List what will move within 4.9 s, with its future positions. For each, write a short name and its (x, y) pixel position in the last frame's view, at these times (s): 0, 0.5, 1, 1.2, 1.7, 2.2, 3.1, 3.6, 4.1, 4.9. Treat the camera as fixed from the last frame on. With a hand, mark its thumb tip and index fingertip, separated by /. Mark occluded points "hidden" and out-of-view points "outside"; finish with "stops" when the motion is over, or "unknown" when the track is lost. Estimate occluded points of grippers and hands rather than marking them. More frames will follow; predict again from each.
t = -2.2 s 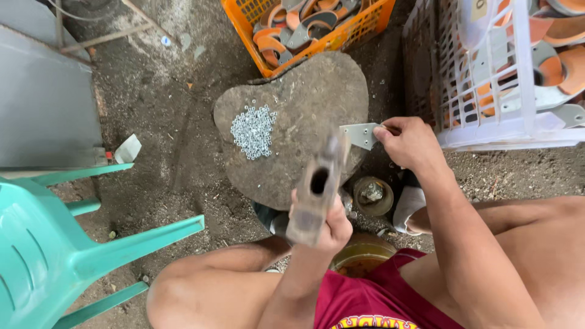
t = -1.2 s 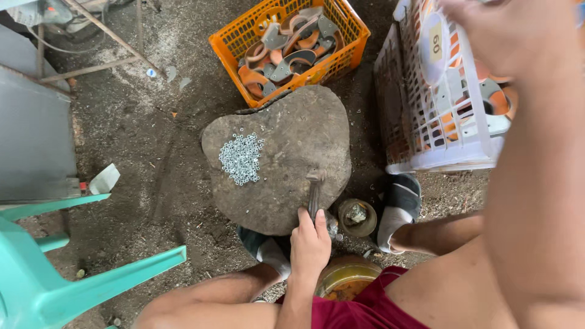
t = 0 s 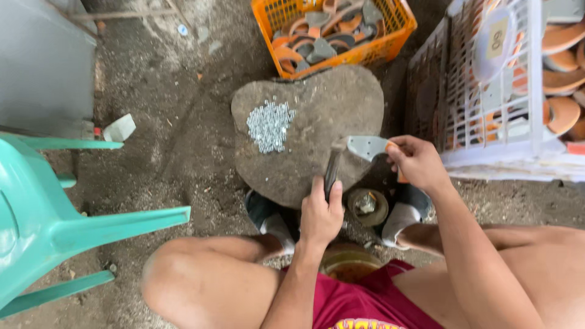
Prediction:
metal hammer: (334, 163) (345, 161) (350, 156) (353, 156) (346, 162) (346, 161) (353, 155) (348, 145) (352, 147) (342, 161)
curved metal blade with orange grip: (384, 147) (371, 145) (376, 144) (379, 144) (368, 144) (367, 144) (377, 144) stops
left hand: (338, 184)/(330, 185) (346, 185)/(335, 186) (359, 204)/(350, 199) (359, 205)/(350, 204) (347, 183)/(335, 184) (347, 183)/(334, 183) (356, 180)/(344, 176) (349, 174)/(338, 174) (355, 173)/(343, 172) (343, 183)/(329, 182)
right hand: (385, 147)/(384, 143) (373, 138)/(377, 125) (280, 151)/(279, 148) (280, 153)/(281, 150) (370, 147)/(372, 139) (368, 146)/(364, 138) (379, 149)/(382, 138) (379, 151)/(382, 138) (380, 151)/(383, 138) (378, 139)/(383, 128)

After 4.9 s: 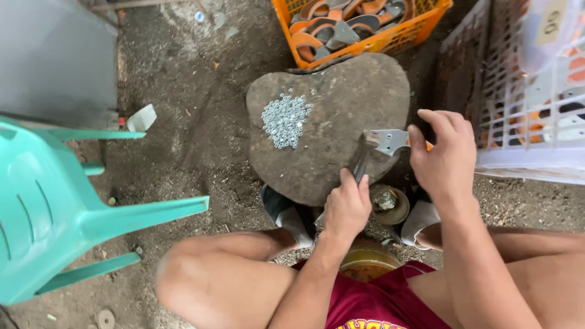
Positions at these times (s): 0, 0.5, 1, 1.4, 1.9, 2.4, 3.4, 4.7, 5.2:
metal hammer: (364, 155) (369, 148) (366, 155) (362, 156) (362, 156) (362, 157) (384, 161) (387, 149) (379, 161)
curved metal blade with orange grip: (402, 140) (405, 139) (391, 141) (396, 138) (396, 139) (399, 141) (404, 137) (413, 132) (416, 135)
left hand: (365, 179)/(349, 177) (374, 198)/(363, 196) (365, 181)/(347, 176) (363, 178)/(347, 179) (363, 178)/(347, 179) (366, 178)/(351, 178) (380, 184)/(366, 181) (385, 193)/(376, 190) (378, 181)/(363, 184)
right hand: (406, 134)/(413, 123) (301, 137)/(303, 132) (379, 136)/(384, 131) (399, 154)/(390, 145) (396, 154)/(387, 144) (407, 143)/(410, 132) (411, 142)/(414, 131) (302, 123)/(301, 116) (352, 121)/(356, 115)

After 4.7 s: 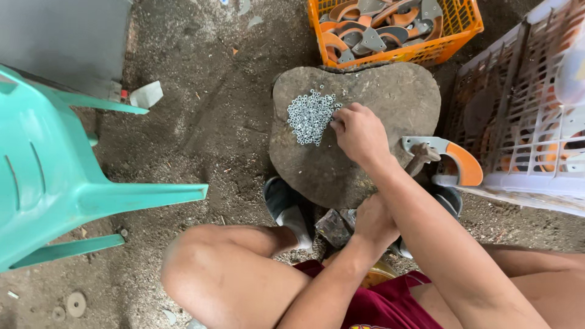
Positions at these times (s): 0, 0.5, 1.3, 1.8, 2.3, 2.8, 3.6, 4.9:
metal hammer: (417, 162) (409, 172) (411, 170) (411, 171) (433, 168) (424, 162) (397, 156) (376, 183)
left hand: (410, 205)/(399, 202) (406, 192)/(389, 194) (404, 192)/(390, 197) (404, 193)/(387, 197) (422, 204)/(412, 193) (423, 197)/(408, 190) (399, 183)/(387, 185) (378, 202)/(362, 200)
right hand: (336, 125)/(335, 118) (388, 130)/(391, 124) (412, 146)/(412, 141) (429, 150)/(438, 146) (429, 155)/(439, 151) (429, 157)/(441, 151) (433, 154)/(443, 148) (478, 145)/(489, 116)

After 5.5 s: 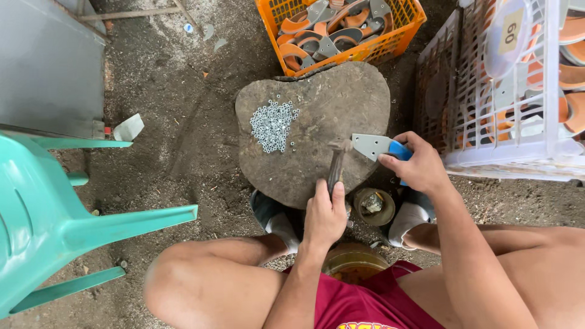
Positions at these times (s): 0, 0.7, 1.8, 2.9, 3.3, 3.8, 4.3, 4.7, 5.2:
metal hammer: (336, 162) (344, 160) (349, 151) (366, 150) (363, 150) (357, 154) stops
curved metal blade with blue grip: (388, 147) (398, 134) (402, 146) (397, 138) (397, 138) (392, 133) (387, 142) stops
left hand: (341, 184)/(334, 190) (347, 179)/(339, 182) (349, 173)/(335, 171) (363, 194)/(357, 191) (363, 197)/(357, 196) (358, 180)/(344, 177) stops
right hand: (382, 158)/(395, 147) (393, 144)/(407, 124) (367, 155)/(365, 141) (301, 148)/(296, 142) (293, 149)/(290, 141) (364, 133)/(362, 125) (389, 143)/(382, 135) (388, 143)/(382, 136) (387, 144)/(386, 133)

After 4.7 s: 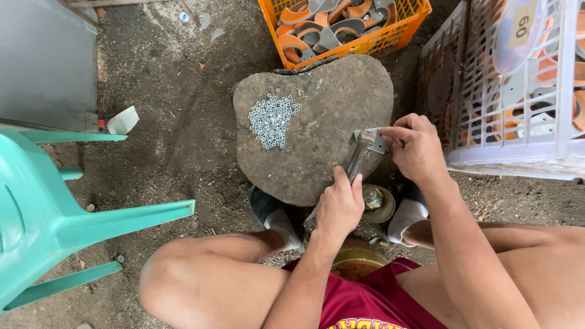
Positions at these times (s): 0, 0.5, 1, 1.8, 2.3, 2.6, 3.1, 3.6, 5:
metal hammer: (358, 154) (358, 154) (358, 153) (388, 142) (379, 143) (369, 145) (354, 169) (357, 151) (357, 153)
curved metal blade with blue grip: (388, 138) (390, 137) (390, 136) (398, 135) (395, 133) (391, 135) (410, 141) (392, 136) (389, 134)
left hand: (359, 176)/(344, 176) (360, 176)/(343, 173) (359, 175)/(344, 175) (380, 178)/(369, 169) (377, 181)/(371, 175) (371, 166)/(357, 166) (357, 182)/(347, 180) (362, 181)/(356, 177) (357, 174)/(342, 176)
right hand: (389, 139)/(382, 131) (388, 140)/(387, 128) (385, 140)/(386, 129) (398, 139)/(394, 125) (398, 141)/(395, 124) (397, 141)/(395, 123) (349, 140)/(348, 131) (280, 146)/(290, 142) (390, 149)/(379, 142)

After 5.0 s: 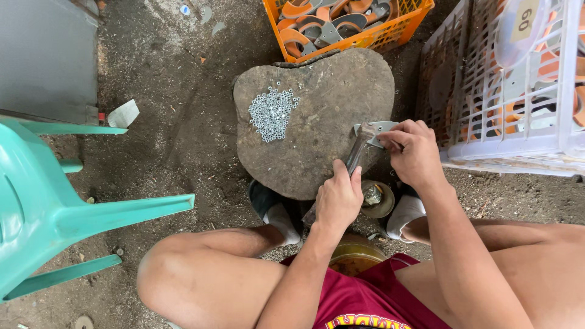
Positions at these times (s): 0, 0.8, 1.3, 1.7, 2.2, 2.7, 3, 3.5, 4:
metal hammer: (358, 148) (365, 148) (362, 140) (376, 153) (360, 146) (372, 145) (373, 146) (371, 147) (360, 158)
left hand: (358, 169)/(343, 171) (366, 172)/(353, 171) (366, 168)/(353, 165) (374, 175)/(357, 173) (359, 171)/(346, 171) (369, 187)/(361, 190) (368, 188)/(361, 191) (367, 188)/(347, 177) (358, 179)/(345, 181)
right hand: (391, 145)/(381, 137) (396, 131)/(400, 119) (397, 129)/(400, 118) (398, 131)/(398, 118) (395, 118)/(399, 108) (287, 121)/(280, 117) (288, 121)/(285, 119) (291, 124)/(289, 117) (332, 111)/(331, 106)

